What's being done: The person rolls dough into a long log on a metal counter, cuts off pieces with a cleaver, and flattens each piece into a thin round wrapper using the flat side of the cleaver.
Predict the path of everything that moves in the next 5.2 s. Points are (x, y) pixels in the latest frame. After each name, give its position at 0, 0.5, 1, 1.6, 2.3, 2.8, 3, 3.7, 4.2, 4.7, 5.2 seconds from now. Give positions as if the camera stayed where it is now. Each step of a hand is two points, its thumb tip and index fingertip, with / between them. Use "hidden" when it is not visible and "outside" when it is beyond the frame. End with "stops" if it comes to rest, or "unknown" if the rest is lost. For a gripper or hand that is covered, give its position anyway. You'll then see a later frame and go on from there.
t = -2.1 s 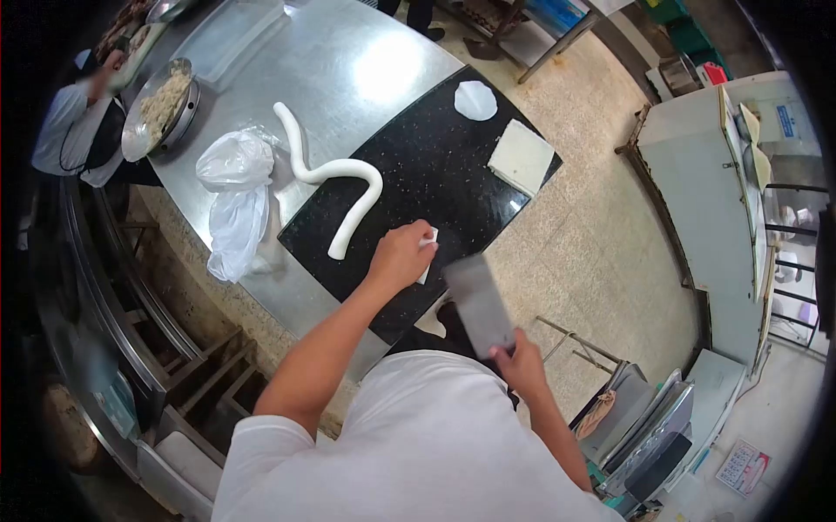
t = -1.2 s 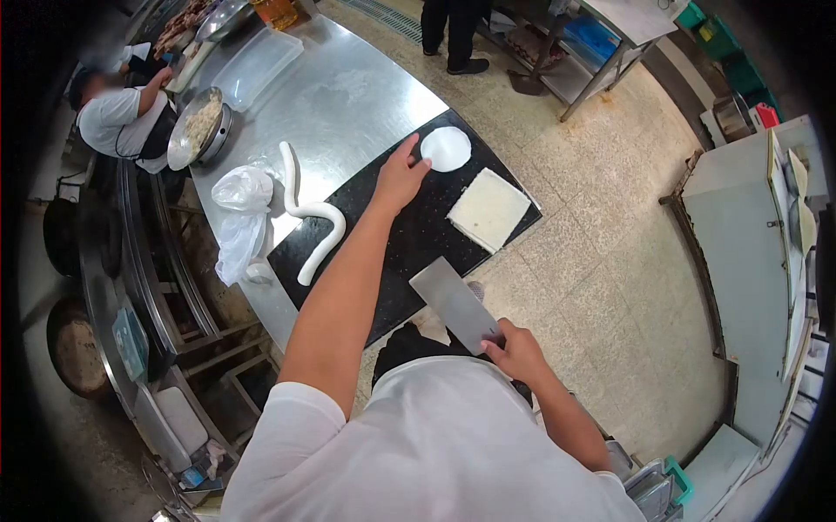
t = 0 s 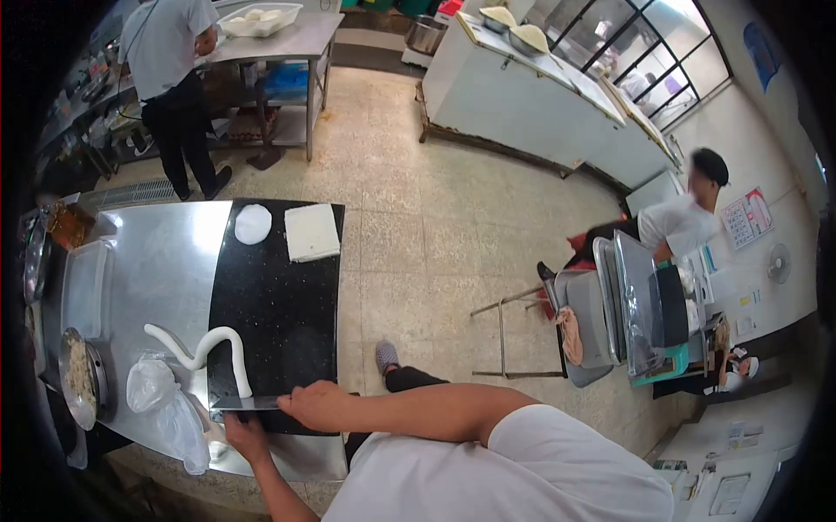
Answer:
steel cleaver: (251, 403) (355, 344) (322, 274) (334, 363) (340, 377) (337, 370) (314, 343) (352, 380) (353, 378) (348, 367) (334, 351)
left hand: (245, 405)/(237, 404) (328, 372)/(307, 355) (322, 334)/(300, 312) (336, 349)/(327, 316) (352, 377)/(345, 343) (346, 363)/(341, 331) (325, 333)/(319, 302) (354, 362)/(345, 334) (359, 364)/(350, 336) (350, 349)/(340, 319) (337, 330)/(326, 296)
right hand: (298, 407)/(295, 400) (405, 351)/(407, 348) (345, 286)/(348, 292) (344, 369)/(348, 354) (364, 394)/(362, 368) (361, 386)/(365, 355) (341, 365)/(344, 334) (373, 398)/(377, 369) (374, 394)/(376, 366) (370, 378)/(369, 352) (355, 365)/(359, 339)

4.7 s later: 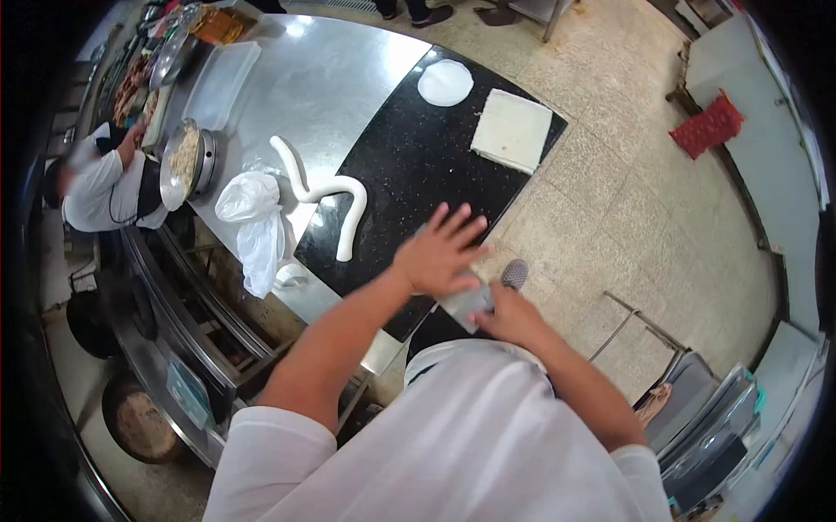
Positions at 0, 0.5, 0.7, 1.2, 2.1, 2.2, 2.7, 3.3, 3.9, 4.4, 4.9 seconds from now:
steel cleaver: (460, 292) (457, 272) (459, 274) (471, 315) (483, 238) (512, 220) (570, 190) (499, 118) (485, 102) (487, 110) (482, 115)
round dough wrapper: (410, 274) (410, 274) (410, 274) (409, 284) (392, 238) (398, 176) (436, 88) (436, 88) (442, 92) (441, 92) (434, 95)
left hand: (475, 280)/(486, 243) (475, 255)/(488, 212) (473, 263)/(487, 224) (450, 270)/(429, 257) (382, 221)/(373, 203) (382, 156)/(375, 137) (479, 165)/(477, 142) (407, 111)/(403, 107) (417, 80)/(416, 70) (420, 75)/(416, 71) (415, 71)/(417, 63)
right hand: (472, 317)/(491, 289) (467, 298)/(491, 273) (466, 298)/(491, 272) (473, 356)/(500, 339) (523, 268)/(527, 248) (549, 253)/(555, 236) (590, 232)/(595, 228) (524, 154)/(527, 149) (508, 132)/(513, 130) (510, 140)/(517, 140) (507, 146)/(518, 147)

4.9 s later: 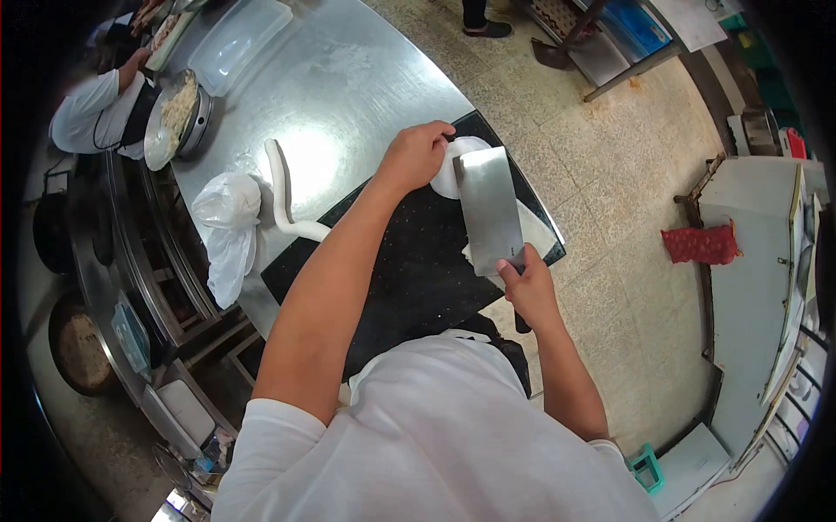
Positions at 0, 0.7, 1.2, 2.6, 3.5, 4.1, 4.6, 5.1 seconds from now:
steel cleaver: (490, 213) (490, 205) (489, 204) (534, 314) (305, 323) (443, 371) (499, 273) (388, 340)
left hand: (443, 138)/(450, 127) (441, 139)/(453, 125) (442, 141)/(453, 127) (245, 328)/(241, 315) (312, 298)/(301, 294) (366, 356)/(364, 333) (412, 336)/(419, 298) (410, 339)/(431, 310)
right hand: (499, 259)/(509, 260) (499, 248)/(509, 246) (499, 247)/(508, 243) (523, 354)/(526, 343) (340, 367)/(345, 364) (458, 410)/(466, 408) (498, 302)/(491, 310) (406, 348)/(422, 345)

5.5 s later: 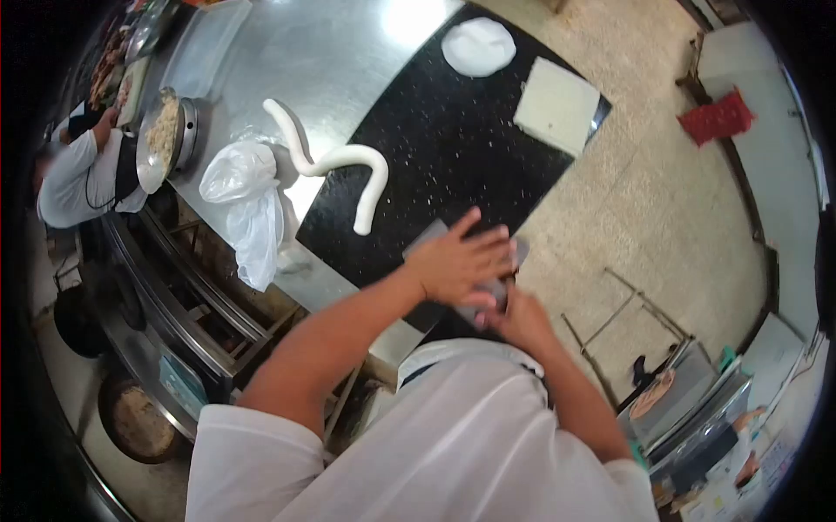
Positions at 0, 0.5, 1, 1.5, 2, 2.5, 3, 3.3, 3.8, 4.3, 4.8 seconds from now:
steel cleaver: (464, 278) (528, 217) (568, 251) (517, 265) (469, 221) (462, 227) (463, 219) (474, 275) (481, 276) (483, 280) (468, 289)
left hand: (488, 297)/(510, 259) (479, 272)/(476, 230) (487, 334)/(482, 330) (497, 314)/(503, 300) (508, 227)/(523, 185) (488, 241)/(511, 201) (491, 233)/(512, 187) (497, 294)/(521, 255) (507, 297)/(526, 258) (510, 288)/(525, 248) (485, 288)/(503, 242)
right hand: (480, 316)/(498, 289) (537, 263)/(550, 250) (565, 287)/(570, 288) (534, 305)/(542, 295) (493, 250)/(510, 240) (485, 274)/(507, 245) (486, 270)/(516, 236) (488, 323)/(520, 277) (495, 316)/(524, 278) (498, 318)/(520, 285) (480, 316)/(496, 286)

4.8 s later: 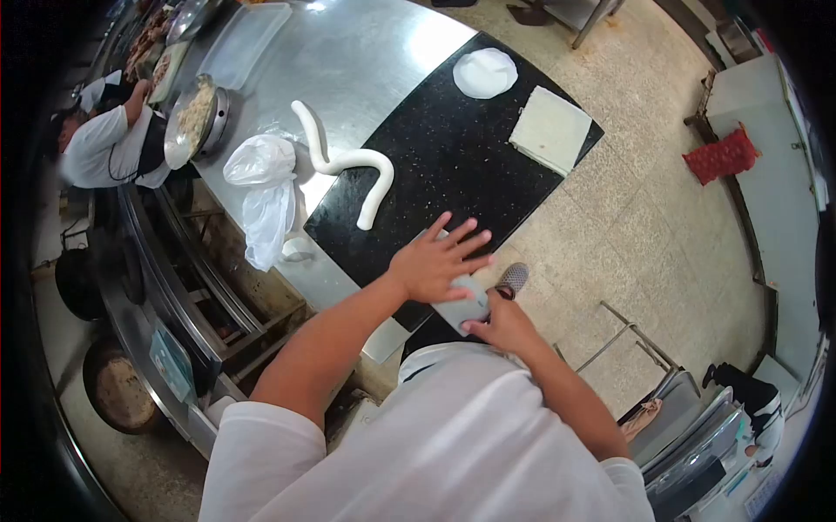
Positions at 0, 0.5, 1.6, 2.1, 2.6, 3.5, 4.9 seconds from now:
steel cleaver: (456, 292) (459, 293) (433, 233) (533, 235) (580, 134) (386, 280) (456, 267)
round dough wrapper: hidden hidden (431, 264) (467, 151) (483, 75) stops
left hand: (472, 292)/(492, 250) (474, 287)/(495, 249) (425, 257)/(420, 242) (450, 131)/(437, 110) (400, 190)/(375, 171) (332, 264)/(329, 269) (483, 250)/(498, 207)
right hand: (465, 320)/(484, 294) (464, 318)/(489, 296) (470, 276)/(486, 254) (568, 278)/(577, 263) (577, 178)/(569, 179) (435, 314)/(437, 307) (473, 287)/(490, 281)

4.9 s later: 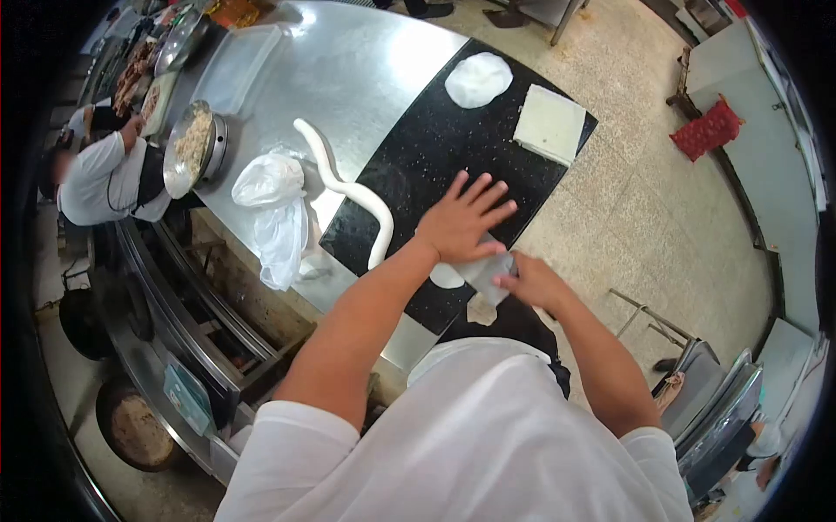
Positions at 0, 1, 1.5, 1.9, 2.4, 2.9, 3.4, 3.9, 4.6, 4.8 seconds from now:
steel cleaver: (477, 265) (481, 246) (486, 235) (502, 251) (487, 259) (496, 317) (446, 241) (541, 232) (527, 193) (424, 257)
round dough wrapper: (447, 275) (447, 275) (447, 275) (447, 275) (447, 275) (451, 280) (450, 271) (477, 89) (472, 81) (472, 81)
left hand: (501, 245)/(511, 202) (501, 239)/(513, 200) (504, 232)/(513, 194) (523, 246)/(530, 210) (501, 260)/(515, 219) (478, 271)/(465, 254) (449, 258)/(445, 249) (455, 85)/(443, 73) (379, 262)/(363, 258) (373, 264)/(363, 256)
right hand: (495, 282)/(509, 276) (493, 284)/(519, 251) (500, 271)/(523, 240) (519, 281)/(540, 253) (495, 288)/(516, 267) (513, 359)/(535, 340) (483, 276)/(496, 257) (578, 261)/(584, 250) (539, 237)/(539, 239) (464, 296)/(471, 290)

